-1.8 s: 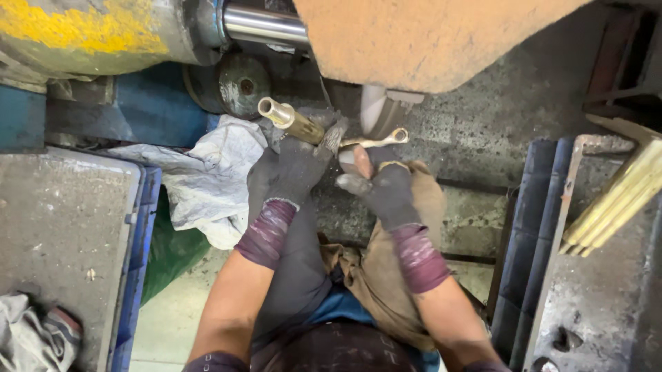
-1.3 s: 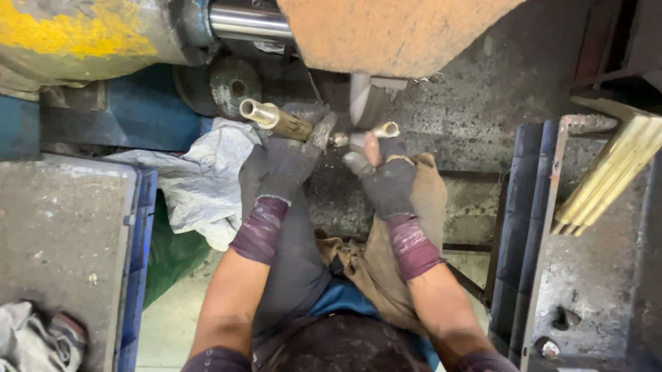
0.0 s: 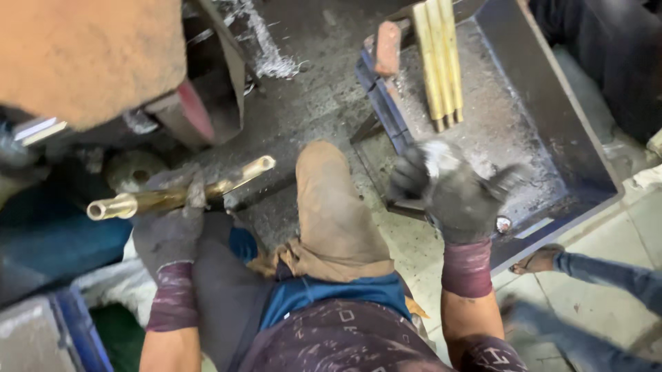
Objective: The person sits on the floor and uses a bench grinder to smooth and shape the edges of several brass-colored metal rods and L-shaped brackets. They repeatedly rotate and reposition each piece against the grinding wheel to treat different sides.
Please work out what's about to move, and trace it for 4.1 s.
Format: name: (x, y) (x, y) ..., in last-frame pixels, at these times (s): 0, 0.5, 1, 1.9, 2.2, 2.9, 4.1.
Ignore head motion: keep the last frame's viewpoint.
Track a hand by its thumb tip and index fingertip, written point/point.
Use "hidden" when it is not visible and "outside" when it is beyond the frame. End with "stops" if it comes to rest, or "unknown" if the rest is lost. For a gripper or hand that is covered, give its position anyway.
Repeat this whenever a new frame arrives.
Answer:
bent brass tube with threaded end: (176, 197) (226, 322) (229, 362) (172, 242) (179, 221) (196, 177) (181, 167)
left hand: (199, 197)/(183, 204) (258, 292)/(243, 279) (221, 277)/(205, 279) (158, 221)/(156, 205) (193, 219)/(183, 205) (219, 187)/(212, 172) (185, 164)/(174, 161)
right hand: (457, 151)/(432, 140) (349, 243)/(329, 240) (324, 260)/(308, 259) (251, 175)/(252, 174) (258, 157)/(247, 170) (280, 162)/(279, 165) (258, 157)/(256, 163)

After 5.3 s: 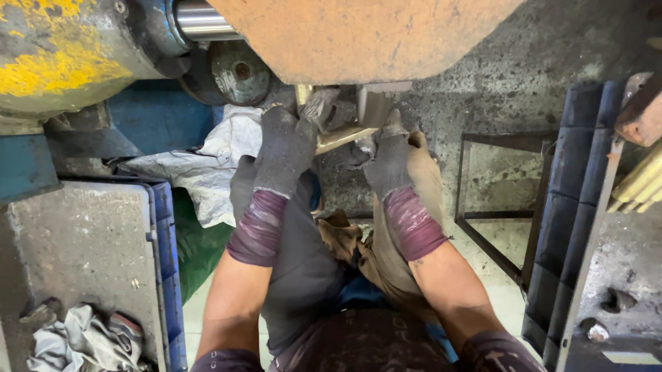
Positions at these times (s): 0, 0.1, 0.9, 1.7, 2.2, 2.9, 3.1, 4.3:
bent brass tube with threaded end: (307, 109) (308, 111) (312, 126) (321, 148) (310, 114) (305, 113) (308, 131) (388, 341)
left hand: (312, 122)/(315, 108) (312, 124)/(309, 114) (307, 122)/(320, 96) (314, 129)/(312, 122) (315, 125)/(320, 109) (317, 123)/(332, 101) (311, 122)/(319, 98) (424, 356)/(444, 338)
right hand: (396, 115)/(373, 122) (396, 113)/(373, 121) (389, 111)/(364, 121) (349, 163)/(349, 154) (386, 129)/(366, 134) (388, 116)/(365, 127) (387, 124)/(371, 133) (413, 312)/(406, 285)

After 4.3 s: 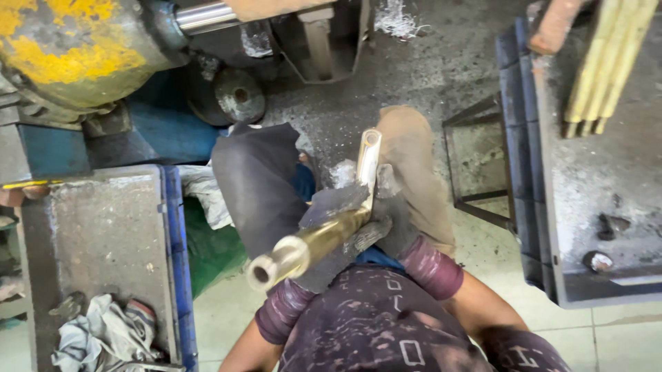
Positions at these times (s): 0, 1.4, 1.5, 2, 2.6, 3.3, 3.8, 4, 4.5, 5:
bent brass tube with threaded end: (336, 229) (413, 116) (409, 104) (394, 88) (383, 72) (383, 83) (406, 87) (441, 115) (441, 123) (394, 73)
reddish-brown polishing compound bar: (555, 25) (562, 19) (559, 11) (435, 62) (328, 106) (575, 11) (529, 34) stops
left hand: (367, 234)/(376, 205) (327, 131)/(320, 103) (321, 125)/(317, 105) (315, 120)/(314, 116) (308, 108)/(307, 104) (306, 126)/(305, 126) (328, 121)/(314, 95) (343, 139)/(332, 109) (331, 173)/(311, 150) (292, 133)/(283, 107)
right hand: (360, 208)/(351, 186) (530, 24)/(567, 39) (538, 26)/(553, 44) (368, 124)/(353, 110) (310, 119)/(336, 112) (537, 39)/(558, 21) (587, 44)/(576, 57) (516, 121)/(515, 116) (384, 149)/(387, 141) (356, 112)/(355, 111)

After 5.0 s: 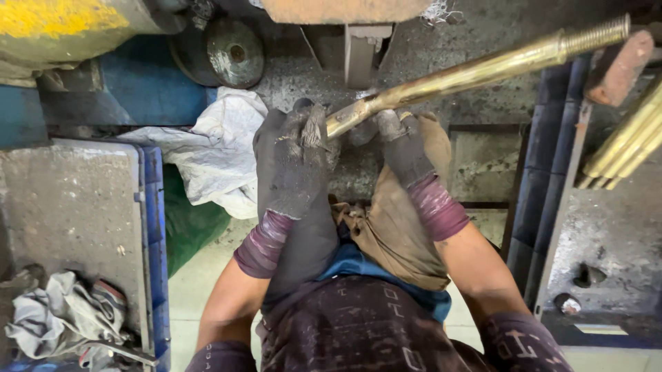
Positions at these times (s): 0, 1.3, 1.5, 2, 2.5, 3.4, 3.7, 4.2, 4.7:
bent brass tube with threaded end: (445, 83) (395, 55) (383, 57) (395, 53) (377, 67) (384, 61) (380, 72) (393, 75) (383, 68)
left hand: (315, 140)/(309, 110) (330, 112)/(309, 82) (317, 99)/(310, 73) (350, 101)/(323, 64) (327, 105)/(297, 69) (297, 90)/(317, 77) (280, 97)/(303, 77) (320, 92)/(329, 83) (305, 86)/(316, 74)
right hand: (386, 114)/(382, 109) (385, 89)/(379, 103) (377, 91)/(376, 100) (392, 83)/(389, 94) (372, 107)/(380, 100) (387, 86)/(383, 98) (383, 102)/(383, 101) (399, 95)/(394, 104) (389, 85)/(386, 105)

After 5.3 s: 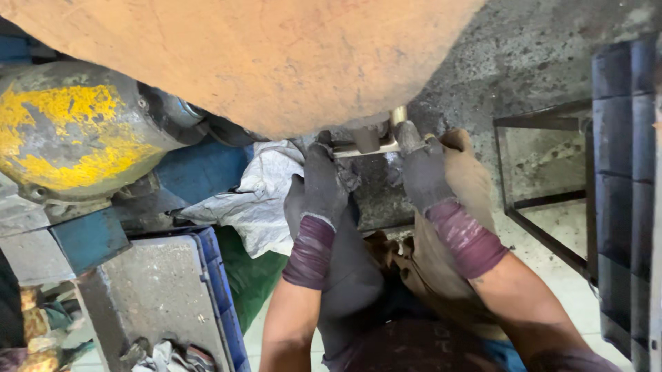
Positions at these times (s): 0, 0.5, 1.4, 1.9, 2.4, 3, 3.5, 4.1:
bent brass tube with threaded end: (399, 117) (376, 153) (389, 123) (476, 171) (604, 355) (554, 270) (519, 145) (471, 101)
left hand: (301, 170)/(318, 146) (316, 173)/(312, 160) (318, 135)/(331, 129) (369, 219)/(389, 229) (432, 307)/(451, 287) (369, 243)/(378, 216) (354, 181)/(355, 166) (331, 178)/(334, 162)
right hand: (406, 124)/(402, 138) (408, 144)/(403, 142) (403, 117)/(392, 126) (452, 240)/(447, 229) (498, 295)/(508, 265) (482, 225)/(491, 202) (455, 149)/(454, 128) (406, 155)/(416, 143)

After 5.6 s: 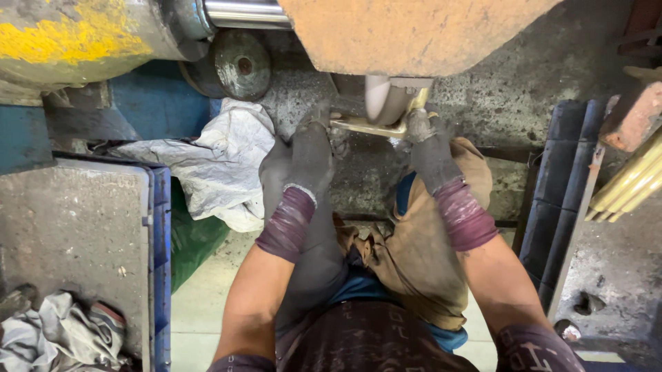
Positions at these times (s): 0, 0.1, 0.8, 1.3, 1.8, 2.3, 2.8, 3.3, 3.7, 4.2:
bent brass tube with threaded end: (418, 101) (422, 95) (440, 94) (425, 101) (464, 90) (413, 131) (468, 87) (469, 97) (457, 105) (470, 106)
left hand: (317, 143)/(321, 100) (319, 138)/(325, 97) (341, 137)/(344, 105) (334, 144)/(316, 131) (362, 142)/(359, 127) (347, 129)/(350, 123) (367, 132)/(370, 121) (373, 138)/(374, 131) (363, 133)/(363, 118) (352, 126)/(369, 144)
right hand: (416, 125)/(416, 112) (419, 121)/(418, 114) (417, 143)/(427, 120) (411, 139)/(422, 116) (427, 153)/(442, 118) (408, 145)/(420, 113) (436, 142)/(444, 120) (473, 130)/(449, 123) (427, 142)/(437, 120) (437, 155)/(420, 157)

